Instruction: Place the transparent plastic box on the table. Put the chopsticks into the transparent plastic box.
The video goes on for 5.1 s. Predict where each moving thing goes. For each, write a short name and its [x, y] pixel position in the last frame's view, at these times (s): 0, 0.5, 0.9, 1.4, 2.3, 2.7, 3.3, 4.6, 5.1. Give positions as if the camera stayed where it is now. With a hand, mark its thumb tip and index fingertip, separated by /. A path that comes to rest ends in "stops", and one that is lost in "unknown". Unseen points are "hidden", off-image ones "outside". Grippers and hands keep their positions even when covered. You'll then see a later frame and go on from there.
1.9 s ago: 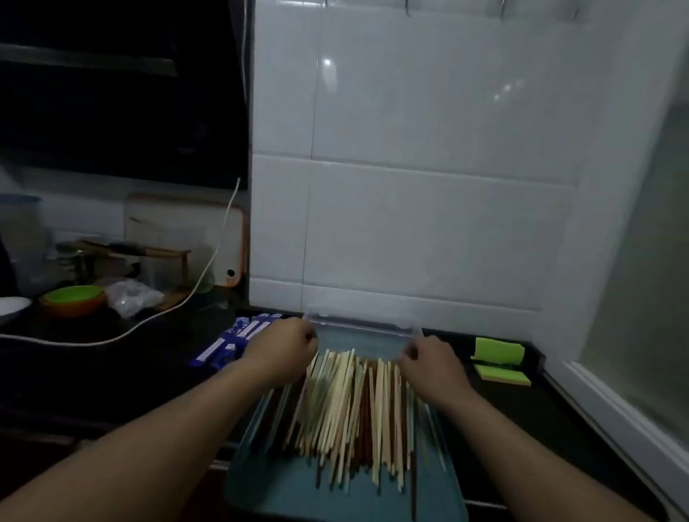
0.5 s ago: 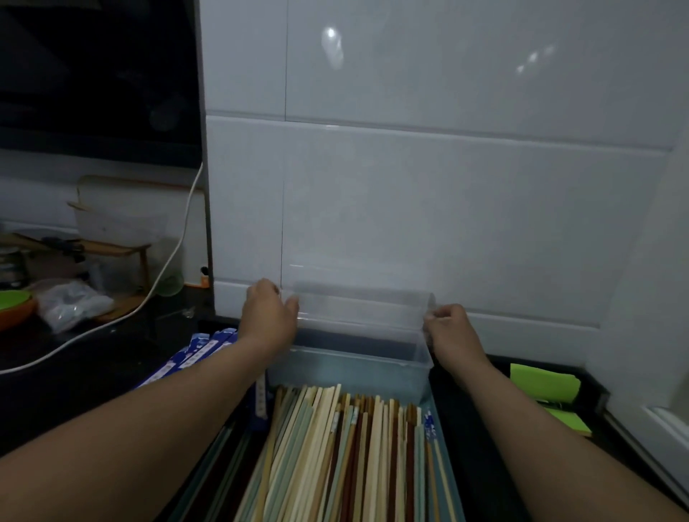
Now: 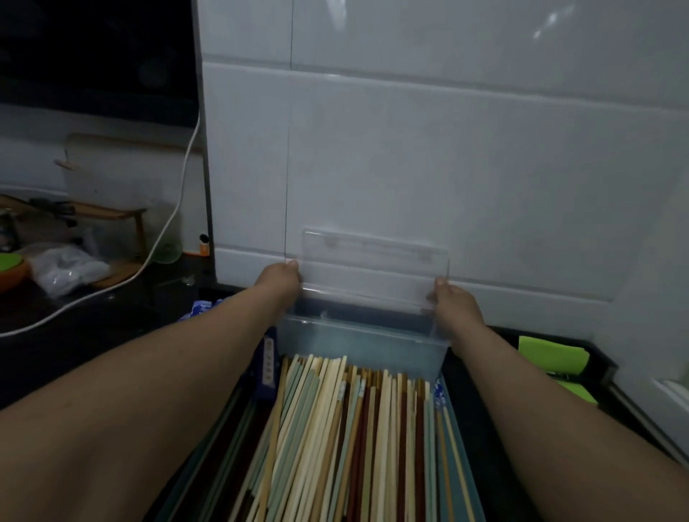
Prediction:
left hand: [293, 263]/[296, 279] [292, 261]/[292, 280] [271, 259]/[268, 278] [343, 444]/[329, 388] [357, 410]/[352, 374] [356, 405]/[355, 371] [355, 402]/[354, 367] [324, 403]/[313, 394] [326, 400]/[315, 392]
right hand: [442, 276]/[426, 298] [444, 278]/[437, 299] [458, 289]/[453, 319] [400, 432]/[412, 413] [368, 403]/[378, 384] [368, 394]/[376, 373] [376, 387]/[376, 370] [382, 390]/[390, 419] [383, 393]/[379, 406]

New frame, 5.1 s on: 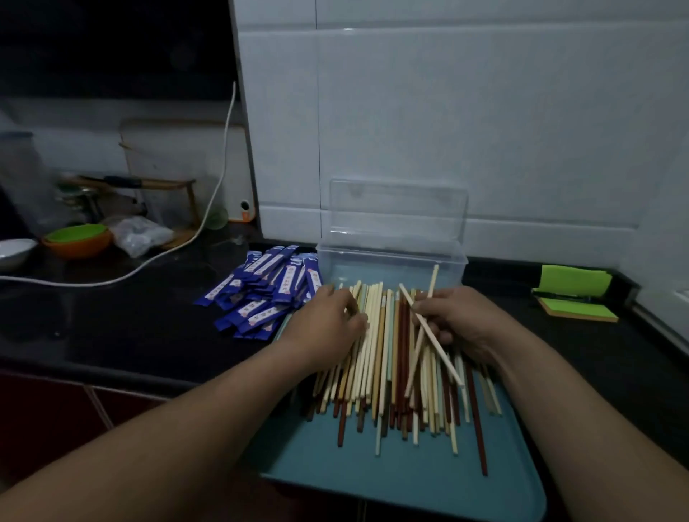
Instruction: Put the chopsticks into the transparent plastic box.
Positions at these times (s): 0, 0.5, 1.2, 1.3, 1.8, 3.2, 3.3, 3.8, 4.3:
pair of pale wooden chopsticks: [425, 329] [439, 289] [417, 252] [403, 250] [405, 246] [427, 232] [425, 231] [453, 214] [441, 219]
blue paper chopstick sleeve: hidden hidden hidden hidden hidden [352, 238] [352, 242] [351, 266] [350, 264]
left hand: [367, 311]/[357, 309] [412, 322]/[409, 327] [338, 261]/[339, 257] [317, 258]/[311, 255] [297, 269]/[295, 271] [372, 246]/[372, 241] [375, 243]/[373, 244] [369, 270]/[372, 260] [372, 265]/[373, 251]
right hand: [415, 308]/[412, 319] [432, 288]/[425, 291] [399, 253]/[392, 266] [388, 246]/[382, 260] [393, 240]/[385, 256] [414, 224]/[412, 241] [412, 224]/[409, 241] [444, 204]/[438, 219] [417, 215]/[413, 222]

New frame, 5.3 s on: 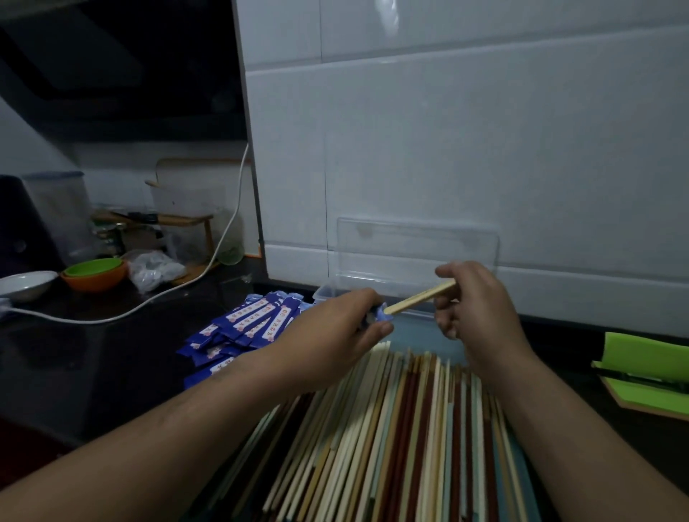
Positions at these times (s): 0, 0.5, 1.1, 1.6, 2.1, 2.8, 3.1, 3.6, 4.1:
pair of pale wooden chopsticks: [392, 309] [394, 306] [421, 289] [399, 301] [401, 310] [407, 336] stops
blue paper chopstick sleeve: [353, 321] [361, 316] [389, 294] [364, 312] [364, 320] [382, 339] stops
pair of pale wooden chopsticks: hidden hidden hidden hidden hidden hidden [350, 417] [348, 366] [395, 321]
left hand: [390, 322]/[386, 325] [395, 314]/[399, 301] [370, 280]/[366, 255] [360, 312]/[362, 304] [357, 298]/[359, 302] [392, 373]/[372, 370] [386, 369]/[364, 370] [382, 308]/[378, 327] [390, 322]/[394, 346]
right hand: [451, 268]/[433, 276] [453, 273]/[439, 283] [478, 263]/[467, 273] [464, 277]/[455, 271] [467, 299]/[469, 298] [453, 284]/[445, 281] [427, 288]/[418, 296] [399, 293]/[401, 318] [429, 273]/[411, 287]

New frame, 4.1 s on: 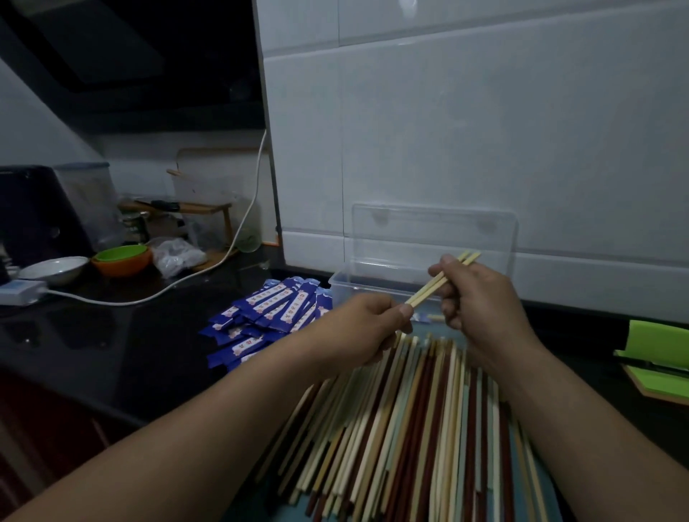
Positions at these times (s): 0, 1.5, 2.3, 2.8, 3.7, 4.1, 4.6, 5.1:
pair of pale wooden chopsticks: [411, 305] [433, 284] [460, 263] [492, 260] [531, 250] [505, 251] [451, 279] [409, 292]
blue paper chopstick sleeve: hidden [385, 279] [391, 307] [379, 311] [373, 305] stops
left hand: [406, 304]/[409, 329] [382, 281]/[384, 302] [394, 319]/[391, 305] [383, 318]/[386, 293] [385, 306]/[390, 296] [393, 307]/[396, 294] [399, 309]/[403, 290] [398, 307]/[404, 288]
right hand: [446, 257]/[428, 272] [426, 270]/[416, 287] [441, 260]/[426, 275] [478, 251]/[461, 266] [523, 241]/[502, 252] [492, 243]/[474, 255] [475, 247]/[454, 267] [468, 254]/[448, 257]

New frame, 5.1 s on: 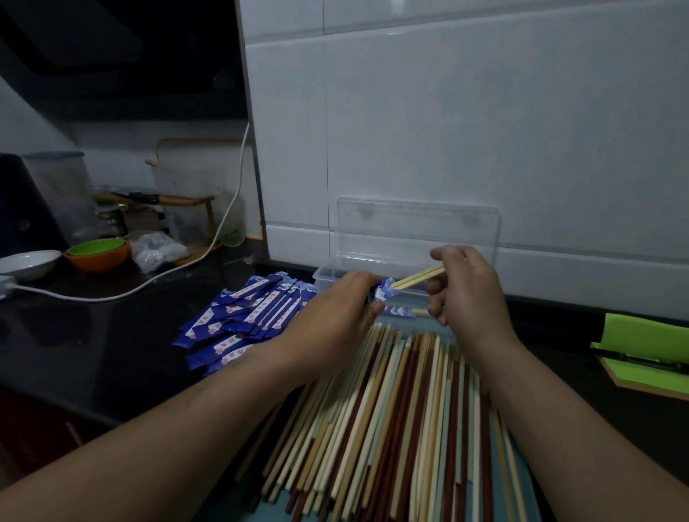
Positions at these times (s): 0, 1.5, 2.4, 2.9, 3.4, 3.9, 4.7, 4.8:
pair of pale wooden chopsticks: [394, 286] [405, 311] stops
blue paper chopstick sleeve: [363, 298] [377, 311] stops
blue paper chopstick sleeve: hidden hidden [307, 311] [316, 258] [370, 277] [377, 275] [375, 281] [376, 284]
left hand: [382, 301]/[388, 283] [390, 269]/[402, 262] [331, 315]/[304, 311] [334, 260]/[312, 259] [378, 284]/[364, 273] [385, 284]/[369, 271] [378, 289]/[369, 278] [379, 290]/[370, 280]
right hand: [451, 248]/[432, 252] [482, 245]/[470, 250] [428, 257]/[404, 274] [424, 256]/[404, 256] [425, 252]/[408, 243] [426, 252]/[411, 240] [424, 258]/[406, 247] [420, 259]/[403, 246]

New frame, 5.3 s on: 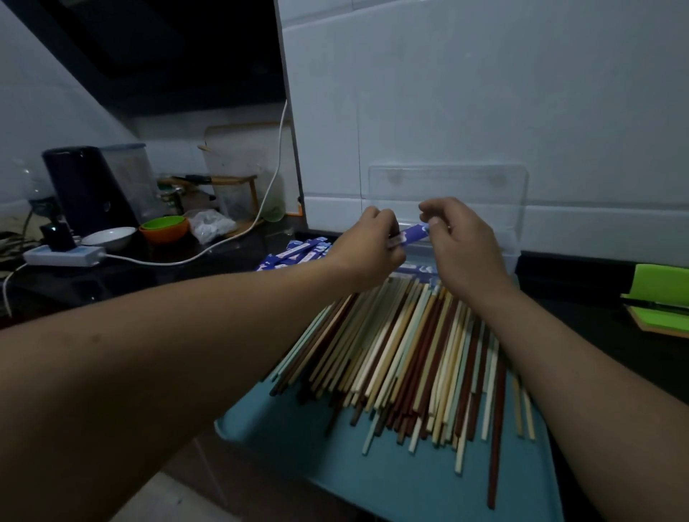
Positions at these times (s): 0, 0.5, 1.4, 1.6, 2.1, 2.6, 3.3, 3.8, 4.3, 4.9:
blue paper chopstick sleeve: [399, 239] [401, 230] [442, 229] [439, 230] [428, 231] [421, 228] [389, 290] [385, 284] [386, 277] [402, 277]
pair of pale wooden chopsticks: hidden hidden hidden hidden hidden hidden hidden hidden [362, 316] [376, 331]
left hand: [403, 246]/[396, 235] [401, 238]/[398, 226] [451, 230]/[442, 219] [448, 232]/[440, 224] [433, 233]/[432, 225] [424, 233]/[426, 216] [407, 299]/[386, 300] [385, 294]/[375, 298] [392, 286]/[380, 294] [405, 304]/[385, 296]
right hand: [438, 217]/[422, 209] [432, 213]/[419, 203] [452, 213]/[440, 204] [450, 216]/[435, 207] [445, 220]/[433, 210] [464, 210]/[463, 188] [420, 262]/[435, 285] [424, 263]/[436, 285] stops

